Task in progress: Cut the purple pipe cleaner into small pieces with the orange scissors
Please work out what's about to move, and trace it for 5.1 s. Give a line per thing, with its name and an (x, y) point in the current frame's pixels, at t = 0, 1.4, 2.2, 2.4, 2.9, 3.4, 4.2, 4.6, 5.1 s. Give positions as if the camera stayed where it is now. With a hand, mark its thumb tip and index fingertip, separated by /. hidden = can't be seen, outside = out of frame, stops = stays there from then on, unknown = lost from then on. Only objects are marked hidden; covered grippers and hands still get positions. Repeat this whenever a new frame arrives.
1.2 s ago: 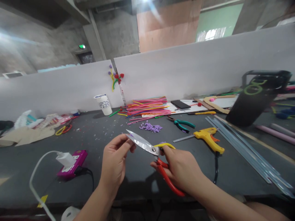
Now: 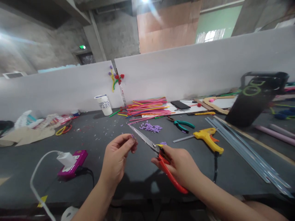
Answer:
scissors with orange-red and yellow handles: (158, 152) (163, 151) (158, 153) (158, 153) (157, 152) (165, 139) (163, 143) (159, 153) (158, 153)
short purple pipe cleaner piece: (134, 138) (141, 139) (136, 136) (135, 137) (133, 137) (156, 154) (148, 145) (136, 138) (135, 137)
left hand: (135, 139)/(136, 138) (143, 142)/(141, 142) (138, 140)/(138, 139) (138, 140)/(138, 139) (136, 140)/(135, 138) (158, 158)/(157, 160) (150, 148)/(149, 148) (139, 141)/(138, 141) (138, 141)/(138, 141)
right hand: (153, 159)/(163, 161) (156, 160)/(164, 154) (156, 162)/(164, 158) (155, 162)/(165, 159) (155, 160)/(165, 161) (157, 151)/(159, 153) (156, 155)/(163, 155) (155, 164)/(164, 157) (154, 163)/(164, 158)

